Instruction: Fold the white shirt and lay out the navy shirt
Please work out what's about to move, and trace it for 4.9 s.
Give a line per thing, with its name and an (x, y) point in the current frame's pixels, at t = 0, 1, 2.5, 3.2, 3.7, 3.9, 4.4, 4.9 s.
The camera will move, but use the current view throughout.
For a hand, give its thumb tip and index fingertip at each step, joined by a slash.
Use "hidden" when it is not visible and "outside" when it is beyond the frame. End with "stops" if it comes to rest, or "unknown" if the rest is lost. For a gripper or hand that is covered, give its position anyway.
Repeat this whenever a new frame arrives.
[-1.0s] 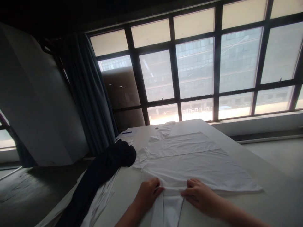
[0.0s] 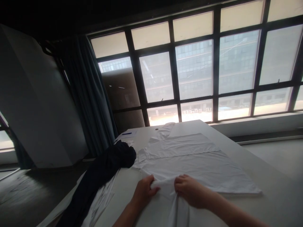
white long-sleeved shirt: (187, 164) (185, 163) (186, 164) (186, 165) (188, 163) (188, 164) (186, 168) (188, 172)
left hand: (161, 187)/(154, 187) (149, 186)/(151, 187) (160, 195)/(159, 176) (157, 190)/(155, 175) (160, 189)/(162, 177) (164, 196)/(164, 179) (159, 186)/(158, 182) (166, 193)/(165, 176)
right hand: (179, 194)/(178, 197) (195, 162)/(196, 161) unknown

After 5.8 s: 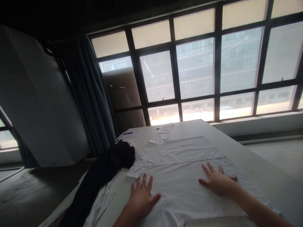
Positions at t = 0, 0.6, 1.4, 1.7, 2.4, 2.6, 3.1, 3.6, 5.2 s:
white long-sleeved shirt: (189, 173) (187, 166) stops
left hand: (160, 194)/(152, 176) (154, 180)/(149, 169) (171, 208)/(170, 183) (171, 198)/(167, 183) (174, 211)/(172, 203) (167, 193)/(169, 194) (164, 188)/(167, 181) (167, 191)/(171, 178) (151, 179)/(151, 175)
right hand: (199, 178)/(203, 165) (214, 161)/(219, 155) (186, 183)/(183, 174) outside/(171, 211) (178, 191)/(179, 193) (180, 198)/(177, 198) outside/(177, 224) (187, 177)/(185, 179) unknown

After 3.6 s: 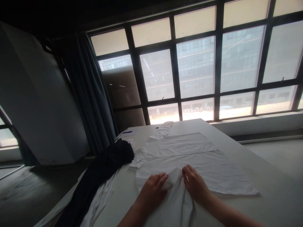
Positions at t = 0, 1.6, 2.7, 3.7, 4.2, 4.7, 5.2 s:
white long-sleeved shirt: (187, 163) (185, 164) (186, 164) (187, 164) (186, 165) (186, 169) (187, 174)
left hand: (165, 190)/(169, 177) (149, 178)/(149, 174) (175, 191)/(183, 191) (186, 200)/(182, 194) (186, 203)/(185, 202) (188, 218)/(191, 215) outside/(183, 226)

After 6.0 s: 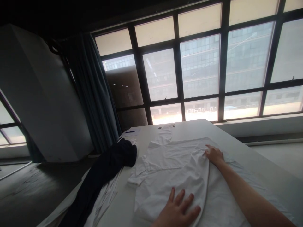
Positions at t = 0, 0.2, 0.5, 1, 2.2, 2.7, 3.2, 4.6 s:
left hand: (193, 222)/(199, 209) (185, 211)/(184, 191) (159, 185)/(155, 188) (147, 209)/(145, 201) (188, 222)/(186, 210) (201, 222)/(196, 222) outside (183, 213)/(184, 190)
right hand: (206, 149)/(205, 144) (208, 150)/(208, 146) (209, 149)/(205, 142) (209, 150)/(208, 143) (210, 151)/(206, 147) (207, 148)/(202, 140) (208, 152)/(204, 147) (192, 152)/(192, 149)

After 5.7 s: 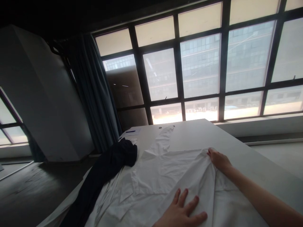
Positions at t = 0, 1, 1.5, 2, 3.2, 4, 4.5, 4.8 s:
white long-sleeved shirt: (189, 194) (190, 195) (191, 192) (193, 184) (195, 184) (195, 183) (195, 184) (195, 189)
left hand: outside/(206, 216) (177, 225)/(180, 201) (144, 211)/(147, 201) (141, 205)/(135, 215) (157, 216)/(156, 210) outside (161, 185)/(159, 170) (161, 203)/(158, 181)
right hand: (209, 153)/(210, 155) (197, 166)/(198, 156) (198, 163)/(199, 154) (202, 156)/(204, 148) (203, 156)/(204, 148) (203, 156)/(204, 149) (208, 156)/(209, 149) (209, 162)/(210, 153)

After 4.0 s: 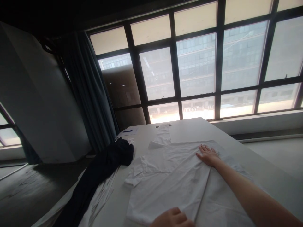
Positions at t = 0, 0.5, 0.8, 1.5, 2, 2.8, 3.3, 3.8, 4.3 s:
white long-sleeved shirt: (188, 180) (189, 181) (188, 186) (189, 190) stops
left hand: outside (155, 183)/(154, 168) (155, 200)/(153, 179) (150, 153)/(155, 154) (151, 154)/(147, 149) (156, 161)/(155, 162) (154, 160)/(153, 160) (154, 158)/(149, 158) (148, 160)/(148, 160)
right hand: (197, 153)/(198, 147) (202, 154)/(203, 147) (203, 159)/(204, 151) (188, 168)/(189, 169) (186, 171)/(186, 172) (186, 171)/(185, 173) (185, 171)/(185, 173) (186, 171)/(185, 173) (186, 171)/(185, 170)

